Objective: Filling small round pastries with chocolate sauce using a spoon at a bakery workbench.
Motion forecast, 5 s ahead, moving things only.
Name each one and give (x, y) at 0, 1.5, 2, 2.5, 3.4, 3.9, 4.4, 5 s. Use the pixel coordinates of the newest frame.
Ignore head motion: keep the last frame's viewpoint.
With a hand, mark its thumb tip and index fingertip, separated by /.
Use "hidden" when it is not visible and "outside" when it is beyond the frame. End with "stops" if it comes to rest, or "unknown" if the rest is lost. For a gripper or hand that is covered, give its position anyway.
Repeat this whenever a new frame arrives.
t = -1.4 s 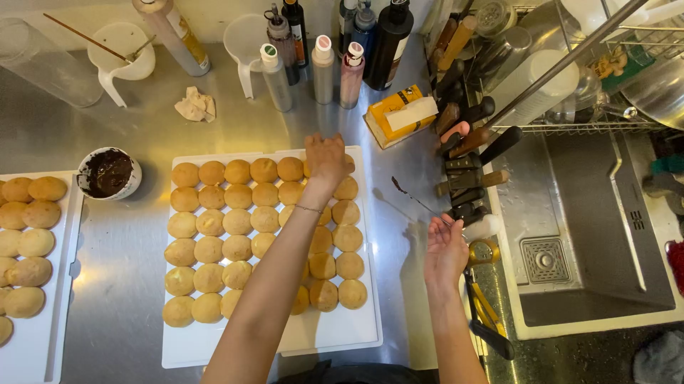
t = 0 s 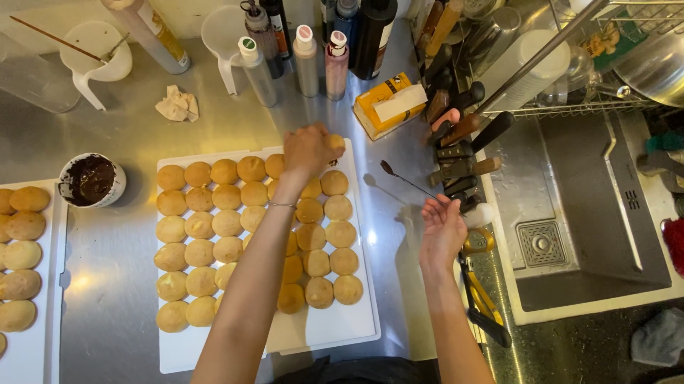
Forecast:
long metal spoon: (413, 186) (381, 171) (426, 185) (399, 189) (231, 224) hidden hidden hidden
crumpled paper tissue: (177, 105) (177, 105) (177, 105) (177, 105) (246, 142) (213, 235) outside outside
round golden pastry: (333, 145) (326, 133) (345, 172) (291, 269) (291, 269) (291, 269) (291, 269) hidden
left hand: (342, 152)/(326, 138) (340, 133)/(326, 124) (355, 163)/(341, 160) (295, 235)/(281, 210) (262, 152)/(260, 145) (210, 226)/(211, 220) outside outside
right hand: (459, 203)/(440, 198) (398, 180)/(390, 178) (472, 211)/(450, 203) (458, 236)/(430, 217) outside outside outside outside

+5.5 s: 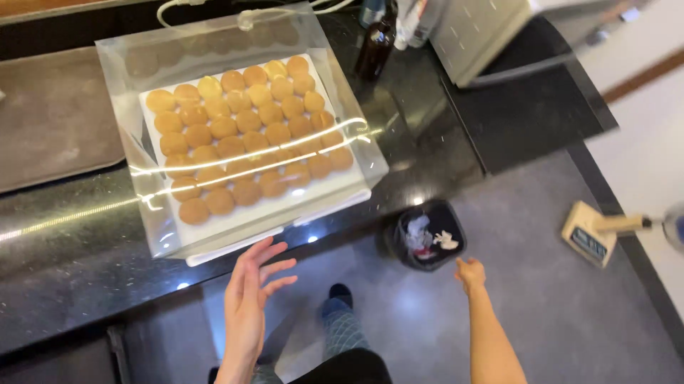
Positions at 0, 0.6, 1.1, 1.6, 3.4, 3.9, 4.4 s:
clear plastic box cover: (240, 133) (259, 127) (238, 99) (228, 74) (556, 104) (525, 135) (521, 141)
left hand: (247, 264)/(269, 243) (142, 252)/(111, 243) (138, 195)/(88, 186) (108, 168)/(72, 156) unknown
right hand: (457, 259)/(467, 259) (389, 178)/(387, 168) (392, 125)/(395, 115) (399, 104)/(402, 92) outside (611, 215)/(611, 204) (599, 226)/(592, 220)

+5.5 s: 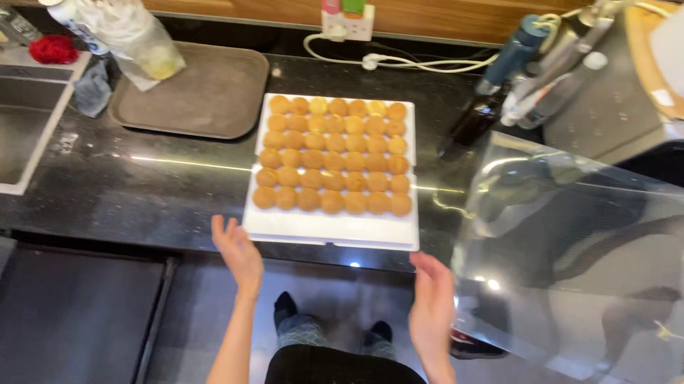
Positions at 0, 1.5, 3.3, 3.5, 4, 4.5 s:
long metal spoon: hidden hidden outside (146, 172) (247, 140) (233, 149)
white cup of chocolate sauce: hidden outside outside (78, 150) (220, 128) (210, 113)
left hand: (237, 231)/(215, 220) outside outside (123, 202)/(98, 128) (239, 169)/(226, 110) (160, 154)/(154, 144)

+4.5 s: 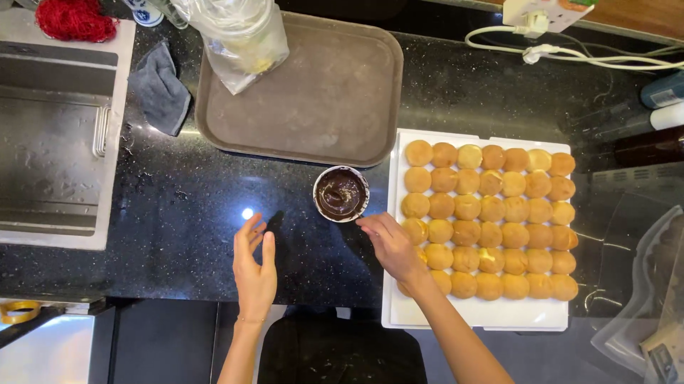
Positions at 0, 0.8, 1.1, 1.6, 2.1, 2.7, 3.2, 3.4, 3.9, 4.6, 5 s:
long metal spoon: (354, 218) (367, 183) (435, 168) (490, 170) (422, 172) (432, 163) (458, 165) (481, 176) (520, 173) (446, 172) (451, 169)
round golden pastry: (418, 153) (418, 153) (418, 153) (403, 154) (379, 133) (381, 135) (403, 141) (406, 147) (415, 151) stops
round golden pastry: (444, 155) (444, 155) (444, 155) (444, 155) (444, 155) (444, 155) (444, 155) (444, 155) (426, 154) (397, 121) (408, 124)
left hand: (271, 234)/(257, 214) (297, 257)/(298, 244) (393, 188)/(386, 178) (410, 168)/(400, 140) (380, 125)/(370, 125) (378, 130)/(373, 128) (408, 143)/(386, 134) (411, 144)/(386, 143) (427, 167)/(416, 140) (382, 117)/(384, 115) (402, 122)/(397, 112)
right hand: (365, 229)/(361, 221) (397, 182)/(392, 186) (450, 181)/(449, 183) (545, 190)/(521, 188) (430, 188)/(429, 184) (442, 180)/(439, 178) (496, 189)/(480, 185) (525, 201)/(507, 196) (578, 203)/(550, 197) (451, 194)/(451, 188) (457, 188)/(458, 185)

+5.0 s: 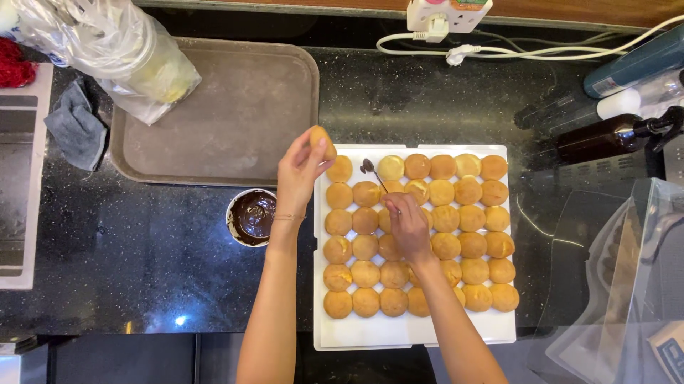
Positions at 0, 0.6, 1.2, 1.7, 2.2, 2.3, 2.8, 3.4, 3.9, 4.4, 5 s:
long metal spoon: (381, 183) (430, 175) (484, 191) (474, 184) (398, 184) (398, 184) (408, 184) (470, 180) (514, 188) (454, 178) (430, 182)
round golden pastry: (322, 143) (362, 155) hidden hidden (366, 166) stops
round pale yellow pastry: (391, 167) (391, 167) (388, 165) (385, 165) (352, 130) (353, 129) (374, 136) (389, 154) (391, 160) (393, 166) (393, 166)
round golden pastry: (417, 166) (417, 166) (417, 166) (417, 166) (417, 166) (417, 166) (417, 166) (417, 166) (414, 164) (399, 132) (369, 124)
left hand: (319, 140)/(320, 129) (369, 165)/(358, 142) (396, 177)/(381, 151) (388, 177)/(382, 150) (363, 136)/(345, 116) (363, 137)/(345, 117) (385, 142)/(368, 124) (397, 164)/(386, 143) (417, 172)/(404, 150) (389, 132)/(383, 119) (351, 114)/(363, 112)
right hand: (388, 202)/(388, 199) (479, 199)/(460, 194) (540, 225)/(517, 217) (525, 209)/(500, 202) (406, 203)/(406, 200) (404, 205)/(404, 200) (414, 201)/(414, 199) (521, 206)/(499, 201) (571, 219)/(542, 210) (493, 201)/(474, 198) (435, 202)/(435, 199)

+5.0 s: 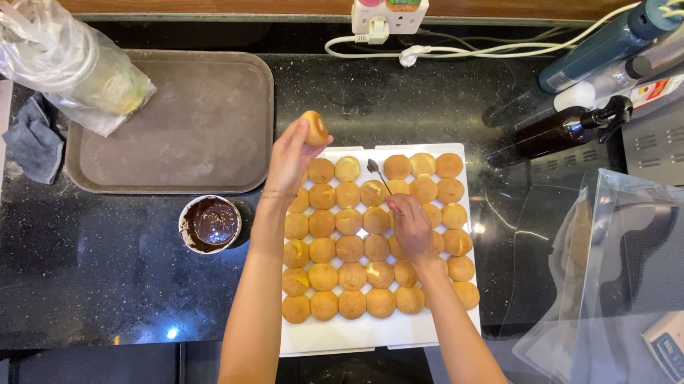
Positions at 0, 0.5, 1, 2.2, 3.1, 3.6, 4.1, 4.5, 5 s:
long metal spoon: (385, 183) (391, 183) (455, 182) (477, 188) (230, 239) (276, 218) (440, 182) (424, 186) (427, 185)
round golden pastry: (314, 129) (334, 133) (375, 159) (377, 170) stops
round golden pastry: (397, 167) (397, 167) (397, 167) (373, 132) (58, 232) (75, 227) (237, 202) (339, 186) (360, 165)
left hand: (300, 121)/(316, 118) (337, 130)/(334, 121) (382, 170)/(376, 147) (360, 131)/(365, 122) (56, 231)/(74, 215) (80, 228)/(93, 208) (226, 205)/(230, 183) (335, 190)/(330, 171) (365, 174)/(350, 152)
right hand: (391, 203)/(391, 200) (397, 199)/(397, 196) (497, 204)/(476, 199) (516, 216)/(496, 206) (244, 255)/(242, 252) (314, 217)/(302, 221) (476, 199)/(459, 198) (433, 202)/(431, 199) (439, 200)/(436, 199)

